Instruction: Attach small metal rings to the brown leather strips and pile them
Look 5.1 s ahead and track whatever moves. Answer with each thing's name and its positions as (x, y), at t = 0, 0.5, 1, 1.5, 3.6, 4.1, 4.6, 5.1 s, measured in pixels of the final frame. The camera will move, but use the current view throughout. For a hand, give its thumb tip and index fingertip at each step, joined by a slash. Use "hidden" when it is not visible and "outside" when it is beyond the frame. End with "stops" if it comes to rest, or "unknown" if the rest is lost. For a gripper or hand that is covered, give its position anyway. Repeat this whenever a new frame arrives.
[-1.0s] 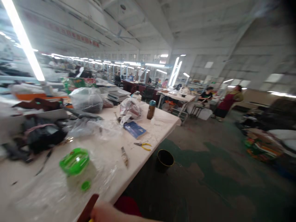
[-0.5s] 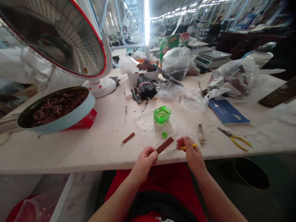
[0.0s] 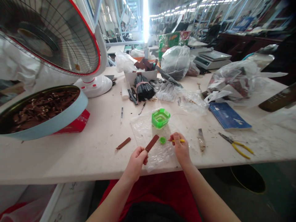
yellow-handled awl: (177, 141) (190, 154) (184, 172) (187, 190) hidden hidden (182, 202) (186, 190)
brown leather strip: (152, 143) (158, 144) (164, 149) (162, 151) (127, 147) stops
brown leather strip: hidden hidden hidden hidden outside (82, 136) (177, 178) (180, 172)
left hand: (147, 152)/(146, 156) (152, 158)/(150, 162) (154, 175)/(153, 177) (145, 182)/(144, 184) outside unknown
right hand: (176, 134)/(172, 139) (193, 143)/(184, 149) (193, 158)/(181, 166) (173, 177)/(172, 181) unknown

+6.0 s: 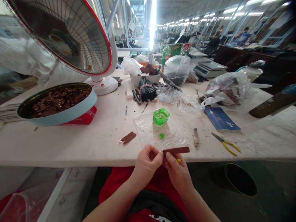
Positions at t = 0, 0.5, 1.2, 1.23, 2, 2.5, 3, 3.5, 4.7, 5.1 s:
yellow-handled awl: (178, 160) (174, 152) (174, 130) (174, 130) (177, 142) (177, 151) (160, 149) (157, 146) (169, 137) (171, 128)
brown leather strip: (177, 150) (168, 144) (154, 135) (154, 134) (162, 138) (161, 141) (160, 143) (157, 141) (153, 137) (152, 136)
left hand: (164, 153)/(159, 157) (158, 149)/(157, 152) (149, 133)/(148, 137) (149, 133)/(148, 137) (156, 144)/(155, 147) (152, 147)/(151, 151) (147, 150)/(145, 151) (145, 147)/(143, 148) (143, 141)/(142, 143) (144, 134)/(143, 136)
right hand: (168, 154)/(167, 157) (167, 145)/(167, 153) (174, 123)/(170, 128) (174, 123)/(171, 128) (184, 131)/(175, 138) (178, 139)/(172, 143) (149, 149)/(150, 150) (148, 143)/(149, 148) (173, 127)/(167, 133) (174, 121)/(170, 127)

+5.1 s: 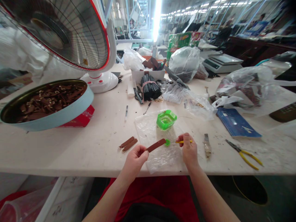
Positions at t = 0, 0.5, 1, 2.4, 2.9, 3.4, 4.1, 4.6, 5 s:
yellow-handled awl: (183, 142) (198, 152) (195, 179) (174, 176) (164, 174) (151, 173) (189, 206) (184, 193) (187, 203)
brown leather strip: (156, 146) (159, 146) (167, 157) (128, 141) stops
brown leather strip: hidden hidden hidden hidden hidden (55, 104) (193, 195) (182, 180) (186, 187)
left hand: (148, 153)/(146, 154) (152, 158)/(151, 159) (160, 184)/(160, 184) (76, 140)/(79, 139) (33, 101)/(32, 101) (26, 119)/(34, 117) (166, 210)/(160, 215) (174, 214)/(163, 202) (168, 206)/(157, 203)
right hand: (187, 134)/(180, 139) (213, 143)/(198, 147) (211, 162)/(193, 170) (177, 164)/(171, 170) unknown

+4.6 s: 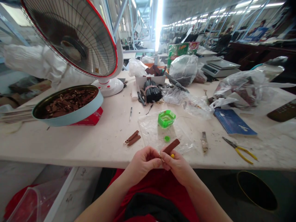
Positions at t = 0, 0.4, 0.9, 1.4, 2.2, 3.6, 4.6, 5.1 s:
yellow-handled awl: (173, 156) (174, 160) (172, 152) (180, 132) (186, 145) (156, 150) hidden hidden
brown leather strip: (171, 147) (175, 150) (168, 145) (158, 138) (166, 142) (133, 134) (133, 137) (133, 137)
left hand: (164, 162)/(158, 159) (160, 160)/(154, 161) (156, 152)/(155, 154) (153, 137)/(151, 139) (162, 149)/(159, 152) (124, 141)/(126, 142) (72, 104)/(66, 105) (88, 109)/(88, 114)
right hand: (161, 153)/(162, 159) (163, 153)/(162, 160) (169, 143)/(167, 151) (181, 125)/(177, 131) (196, 134)/(187, 141) (149, 144)/(148, 145) unknown

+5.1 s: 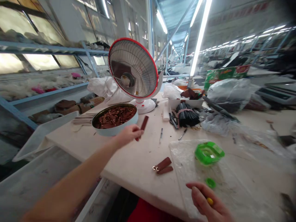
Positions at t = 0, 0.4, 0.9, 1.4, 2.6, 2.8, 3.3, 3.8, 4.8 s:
yellow-handled awl: hidden outside outside outside outside outside outside (248, 219) (276, 210)
brown leather strip: (143, 126) (226, 194) (218, 191) (219, 189) (221, 197) (222, 200) (215, 197) (206, 186) (203, 181)
left hand: (142, 132)/(139, 135) (222, 218)/(213, 214) (225, 217)/(215, 221) outside outside outside (222, 219)/(220, 218) (215, 207)/(210, 207) (219, 194)/(213, 196)

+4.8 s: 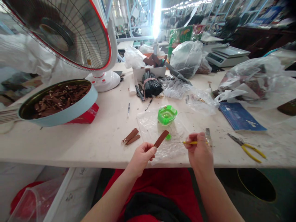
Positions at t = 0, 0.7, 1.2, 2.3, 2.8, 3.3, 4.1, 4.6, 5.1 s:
yellow-handled awl: (191, 143) (207, 164) (175, 167) hidden hidden (146, 174) (161, 170) (160, 174) (168, 182)
brown leather strip: (161, 139) (163, 146) (164, 145) (124, 135) stops
brown leather strip: hidden hidden hidden hidden hidden (122, 163) (157, 154) (154, 159) (163, 164)
left hand: (157, 148)/(154, 151) (157, 169)/(154, 170) (156, 170)/(153, 171) (47, 98)/(50, 102) (43, 98)/(41, 101) (105, 185)/(114, 175) (145, 177)/(145, 175) (146, 182)/(140, 182) (148, 178)/(144, 177)
right hand: (199, 133)/(188, 137) (222, 153)/(204, 157) (161, 161)/(162, 168) unknown

